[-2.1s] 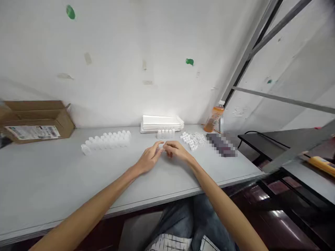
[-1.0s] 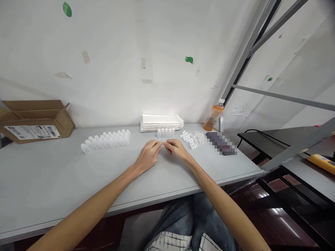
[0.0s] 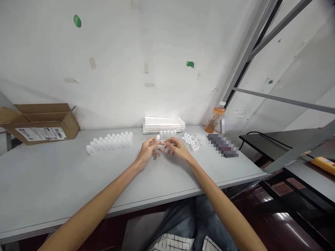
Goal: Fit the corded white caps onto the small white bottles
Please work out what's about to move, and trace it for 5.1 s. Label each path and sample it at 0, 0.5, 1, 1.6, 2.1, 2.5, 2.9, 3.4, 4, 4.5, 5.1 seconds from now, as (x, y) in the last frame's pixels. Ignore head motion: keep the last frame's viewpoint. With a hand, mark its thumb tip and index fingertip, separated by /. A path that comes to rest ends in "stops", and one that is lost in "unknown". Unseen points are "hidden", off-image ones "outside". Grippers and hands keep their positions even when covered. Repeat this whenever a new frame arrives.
small white bottle: (157, 142) (156, 142) (158, 143) (159, 144) (158, 143) (159, 145) (159, 144) (161, 147) stops
white bottle cap: (158, 137) (157, 138) (160, 141) (162, 142) (161, 142) (162, 143) (162, 144) (165, 145) stops
left hand: (161, 140)/(161, 140) (159, 141)/(160, 142) (163, 141)/(164, 142) (163, 143)/(164, 143) (162, 142)/(163, 143) (163, 144)/(164, 144) (163, 144)/(165, 144) (164, 146)/(167, 147) (164, 146)/(167, 147) (165, 147)/(167, 148) (165, 148)/(168, 151)
right hand: (166, 142)/(166, 143) (168, 140)/(165, 143) (170, 138)/(169, 140) (169, 141)/(169, 140) (171, 140)/(169, 139) (170, 140)/(169, 139) (170, 140)/(168, 143) (168, 143)/(167, 146) (168, 144)/(167, 147) (167, 144)/(165, 148) (165, 147)/(166, 152)

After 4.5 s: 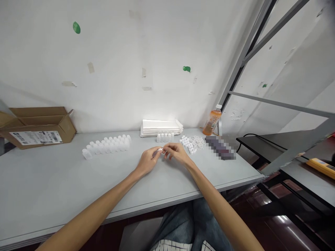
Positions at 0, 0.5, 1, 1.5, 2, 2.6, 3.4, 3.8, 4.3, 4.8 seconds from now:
small white bottle: (158, 151) (159, 152) (162, 151) (161, 152) (150, 145) (151, 137) (154, 137) stops
white bottle cap: (161, 150) (162, 151) (165, 149) (163, 151) (152, 142) (151, 134) (154, 135) stops
small white bottle: (86, 154) (86, 154) (86, 154) (86, 154) (86, 154) (86, 154) (86, 154) (86, 154) (86, 154) (79, 155)
left hand: (162, 150)/(165, 151) (162, 151)/(165, 154) (162, 154)/(166, 148) (161, 154)/(162, 151) (153, 147)/(152, 146) (154, 139)/(151, 137) (158, 140)/(153, 137) (151, 143)/(151, 136) (87, 146)/(77, 138) (92, 152)/(84, 154)

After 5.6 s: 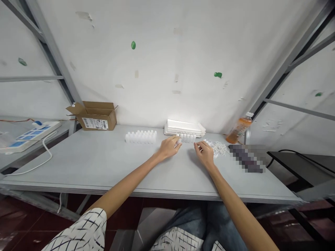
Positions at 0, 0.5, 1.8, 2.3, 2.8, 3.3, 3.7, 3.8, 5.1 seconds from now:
small white bottle: (177, 142) (183, 147) (185, 151) (186, 151) (184, 148) (186, 146) (184, 145) (183, 145) (183, 149)
thin white corded insert: hidden hidden hidden (225, 144) (205, 140) (192, 144) (190, 146) (188, 147) (186, 152)
left hand: (180, 144)/(181, 141) (183, 149)/(184, 145) (185, 153)/(186, 150) (185, 154)/(186, 149) (186, 151)/(184, 154) (189, 148)/(187, 149) (186, 146)/(186, 146) (185, 145)/(186, 146) (179, 155)/(186, 148)
right hand: (196, 144)/(194, 148) (232, 149)/(230, 148) (217, 146)/(216, 147) (225, 143)/(223, 145) (208, 140)/(205, 141) (194, 146)/(190, 147) (192, 147)/(189, 148) (191, 148)/(188, 149) (188, 154)/(185, 153)

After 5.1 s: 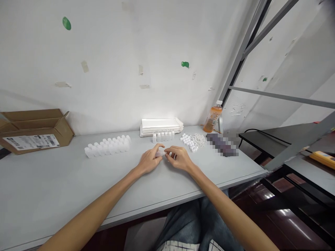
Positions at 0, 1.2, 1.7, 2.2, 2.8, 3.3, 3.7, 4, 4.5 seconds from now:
left hand: (158, 157)/(165, 148) (162, 160)/(166, 145) (164, 152)/(166, 144) stops

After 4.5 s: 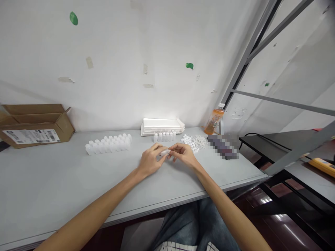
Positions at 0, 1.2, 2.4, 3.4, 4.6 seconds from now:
left hand: (165, 153)/(168, 149) (164, 154)/(169, 149) (166, 153)/(166, 146) (163, 154)/(167, 152) (162, 152)/(162, 150)
right hand: (169, 153)/(169, 151) (170, 152)/(169, 150) (170, 151)/(170, 147) (170, 153)/(169, 152) (199, 137)/(199, 140)

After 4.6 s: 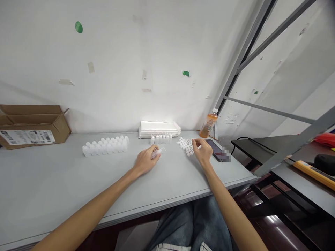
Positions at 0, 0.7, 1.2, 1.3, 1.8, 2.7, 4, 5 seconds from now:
white bottle cap: hidden (186, 150) (178, 154) (176, 155) (168, 165) (162, 157) (162, 155) (161, 153)
left hand: (159, 154)/(158, 152) (163, 155)/(160, 157) (159, 150)/(160, 160) (158, 149)/(159, 160) (159, 150)/(160, 157) (160, 151)/(158, 159) (161, 152)/(161, 159) (159, 150)/(162, 157)
right hand: (194, 140)/(194, 143) (187, 149)/(189, 155) (179, 153)/(183, 159) (177, 154)/(181, 160) (168, 158)/(171, 159) (162, 158)/(162, 158) (162, 155)/(163, 157) (163, 155)/(160, 155)

